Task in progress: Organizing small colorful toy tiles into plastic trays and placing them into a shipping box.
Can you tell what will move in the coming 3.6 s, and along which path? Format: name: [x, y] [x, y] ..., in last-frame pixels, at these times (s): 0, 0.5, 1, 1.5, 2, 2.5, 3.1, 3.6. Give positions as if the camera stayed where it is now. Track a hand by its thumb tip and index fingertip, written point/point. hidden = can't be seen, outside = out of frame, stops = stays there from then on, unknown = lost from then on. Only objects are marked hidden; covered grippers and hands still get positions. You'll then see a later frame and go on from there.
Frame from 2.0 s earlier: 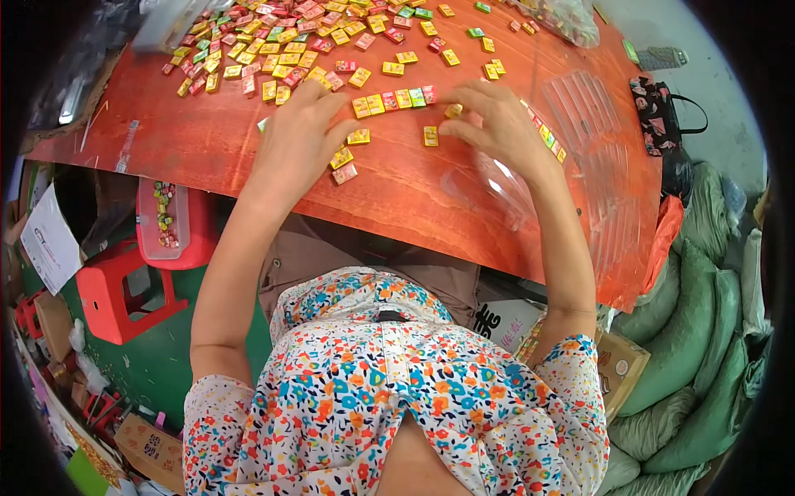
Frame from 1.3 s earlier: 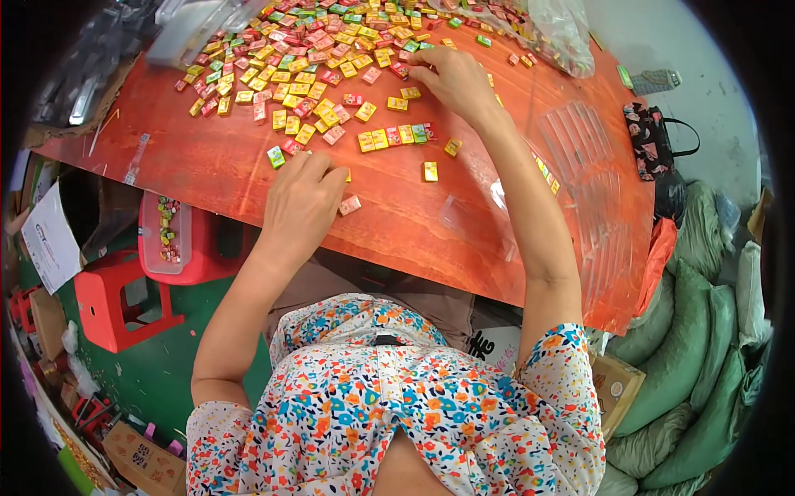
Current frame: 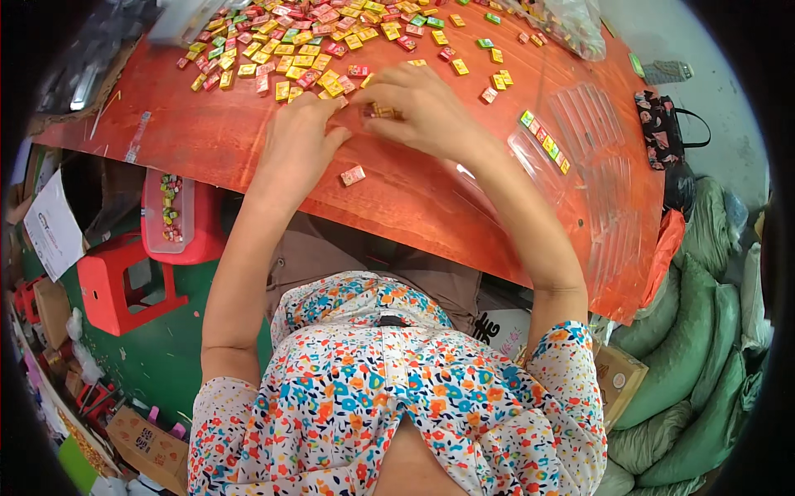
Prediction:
row of colorful toy tiles: [383, 112] [402, 108] [404, 107] [407, 107] [409, 109] [407, 110] [411, 110] [421, 108]
left hand: [346, 134]/[337, 107] [366, 129]/[352, 114] [373, 126]/[359, 114] [392, 124]/[380, 106] [398, 121]/[384, 105] [384, 126]/[371, 106] [393, 124]/[379, 106] [403, 120]/[387, 106]
right hand: [372, 121]/[361, 99] [439, 108]/[430, 79] [401, 105]/[394, 85] [436, 115]/[427, 91] [427, 117]/[416, 92] [460, 74]/[452, 52] [455, 106]/[446, 86] [442, 113]/[438, 90]

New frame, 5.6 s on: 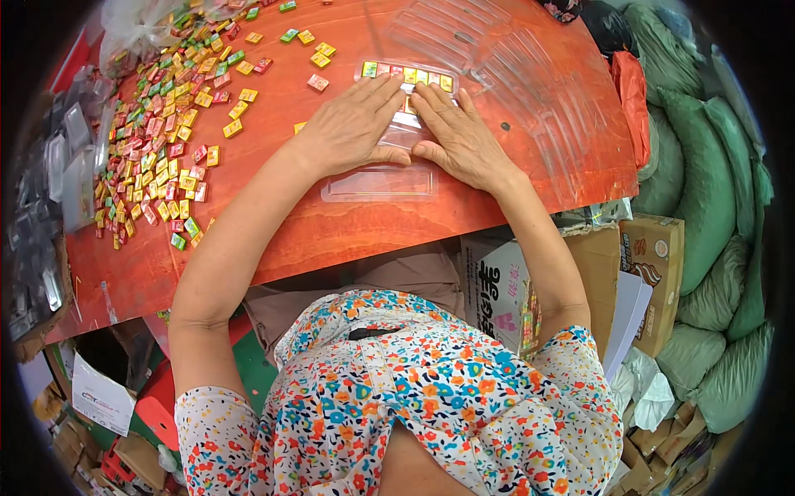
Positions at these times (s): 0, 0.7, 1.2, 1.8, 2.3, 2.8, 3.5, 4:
clear plastic tray: [405, 105] [407, 105] [405, 91] [414, 89] stops
row of colorful toy tiles: [405, 104] [407, 105] [402, 90] [414, 89] stops
left hand: [405, 160]/[399, 87] [415, 163]/[399, 84] [406, 149]/[374, 80] [267, 220]/[215, 193] [221, 226]/[191, 204] [247, 231]/[226, 239] [242, 229]/[234, 226] [240, 243]/[228, 239]

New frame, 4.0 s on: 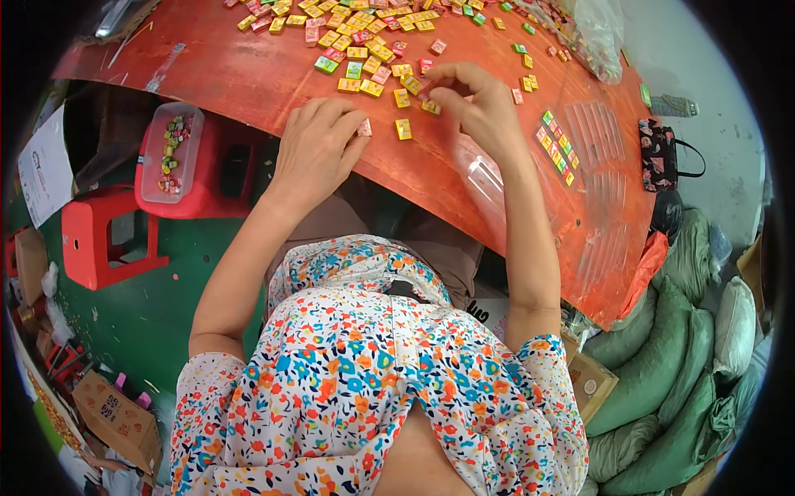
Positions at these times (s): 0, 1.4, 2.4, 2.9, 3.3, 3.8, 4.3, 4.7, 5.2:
row of yellow and pink toy tiles: hidden [388, 125] [384, 129] [405, 128] [393, 129] [386, 128] stops
left hand: [364, 134]/[359, 122] [344, 113]/[341, 94] [377, 145]/[372, 118] [409, 148]/[398, 122] [368, 130]/[363, 104] [331, 120]/[328, 103] [340, 145]/[338, 118] [343, 149]/[348, 113] [358, 142]/[357, 113]
right hand: [430, 97]/[424, 78] [400, 82]/[395, 65] [397, 137]/[393, 110] [443, 98]/[440, 77] [441, 125]/[433, 97] [447, 121]/[443, 103] [440, 138]/[447, 115] [439, 140]/[435, 109] [414, 139]/[415, 114]

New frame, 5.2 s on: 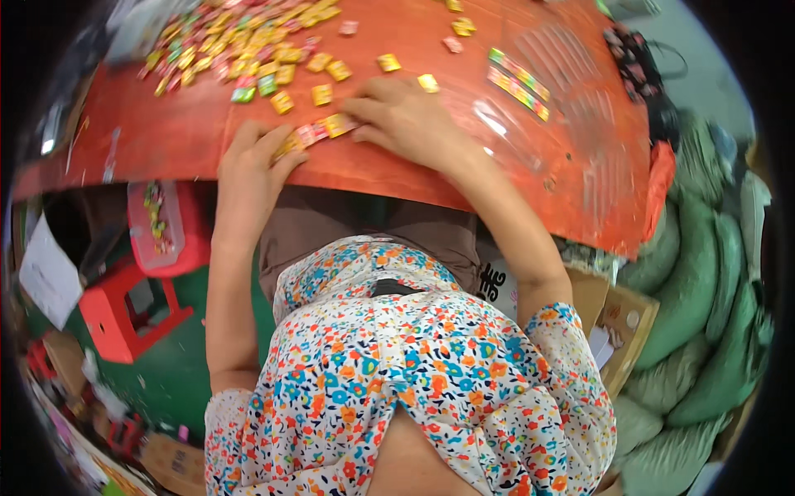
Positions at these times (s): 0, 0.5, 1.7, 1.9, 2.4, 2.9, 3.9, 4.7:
clear plastic tray: [478, 161] [478, 161] [478, 161] [478, 161] [478, 161] [478, 161] [461, 163] hidden
row of yellow and pink toy tiles: [318, 130] [466, 123] [505, 134] hidden hidden hidden [511, 133] [511, 133]
left hand: [299, 156]/[287, 129] [444, 124]/[438, 108] [483, 185]/[503, 114] [488, 191]/[507, 118] [498, 186]/[500, 108] [431, 137]/[414, 74] [454, 178]/[443, 141] [311, 117]/[304, 118]
right hand: [354, 131]/[346, 105] [478, 145]/[484, 125] [490, 169]/[512, 127] [485, 167]/[508, 123] [502, 143]/[514, 109] [401, 19]/outside [348, 67]/[352, 53] [349, 78]/[334, 59]

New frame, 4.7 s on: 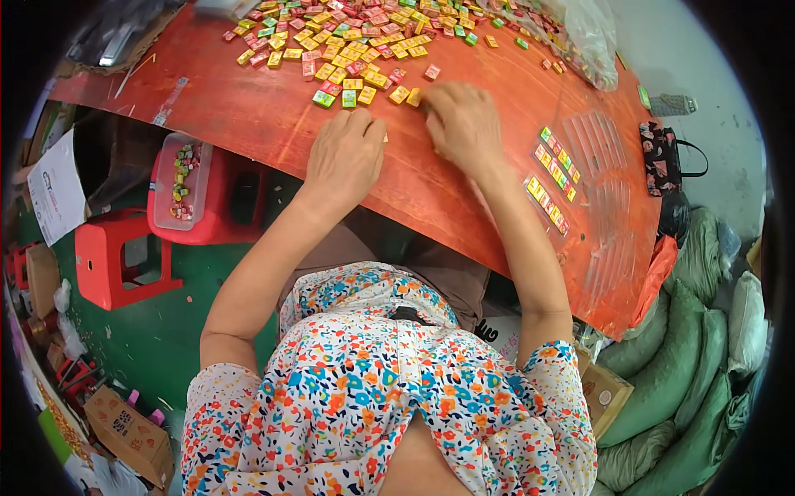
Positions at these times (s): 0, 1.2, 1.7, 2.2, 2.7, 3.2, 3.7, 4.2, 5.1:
left hand: [381, 139]/[374, 138] [394, 98]/[400, 92] [365, 131]/[363, 117] [359, 138]/[356, 122] [346, 125]/[344, 112] [336, 127]/[317, 115] [346, 103]/[344, 86] [336, 149]/[332, 132] [402, 156]/[396, 121]
right hand: [422, 116]/[415, 94] [426, 110]/[423, 93] [419, 150]/[413, 128] [441, 94]/[443, 78] [421, 159]/[420, 144] [427, 152]/[425, 134] [427, 154]/[424, 136] [422, 154]/[421, 132] [433, 78]/[436, 59]

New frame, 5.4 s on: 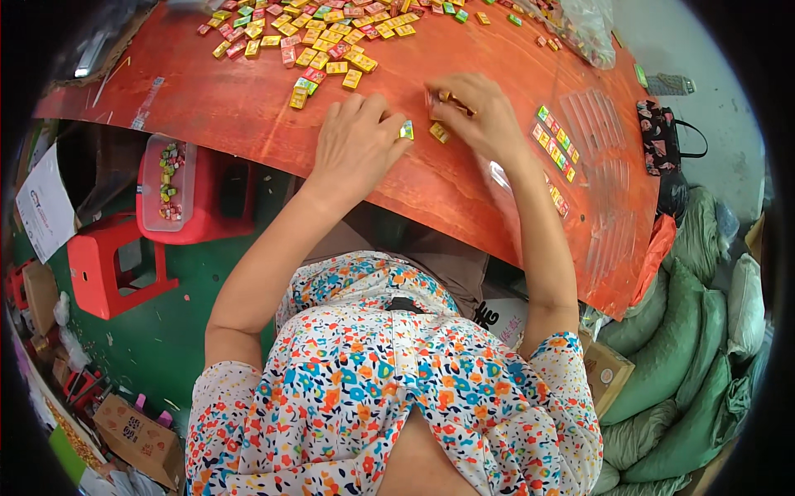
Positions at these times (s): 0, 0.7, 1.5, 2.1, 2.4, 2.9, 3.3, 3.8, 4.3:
clear plastic tray filled with tiles: [559, 134] [559, 134] [559, 134] [559, 134] [559, 134] [559, 134] [559, 134] [552, 148] [538, 139]
clear plastic tray: [554, 153] [554, 153] [554, 153] [554, 153] [554, 153] [554, 153] [545, 157] [553, 146] [540, 137]
clear plastic tray: [554, 195] [554, 195] [554, 195] [554, 195] [554, 195] [540, 190] [552, 156] [559, 147] [549, 141]
clear plastic tray: [521, 190] [521, 190] [521, 190] [523, 196] [515, 198] [539, 184] [549, 152] [557, 143] [545, 133]
row of yellow, red and green toy tiles: [391, 130] [372, 132] [510, 184] [507, 189] [501, 192] [527, 179] [539, 146] [546, 138] [532, 124]
left hand: [402, 144]/[393, 129] [349, 152]/[344, 116] [485, 183]/[499, 157] [471, 218]/[494, 159] [476, 171]/[471, 154] [506, 158]/[500, 138] [526, 128]/[514, 106] [533, 118]/[515, 101] [517, 97]/[508, 95]
right hand: [435, 105]/[429, 84] [405, 141]/[396, 111] [523, 209]/[534, 191] [492, 220]/[523, 185] [529, 215]/[550, 203] [553, 196]/[566, 190] [562, 170]/[569, 166] [565, 159]/[572, 160] [553, 152]/[555, 152]

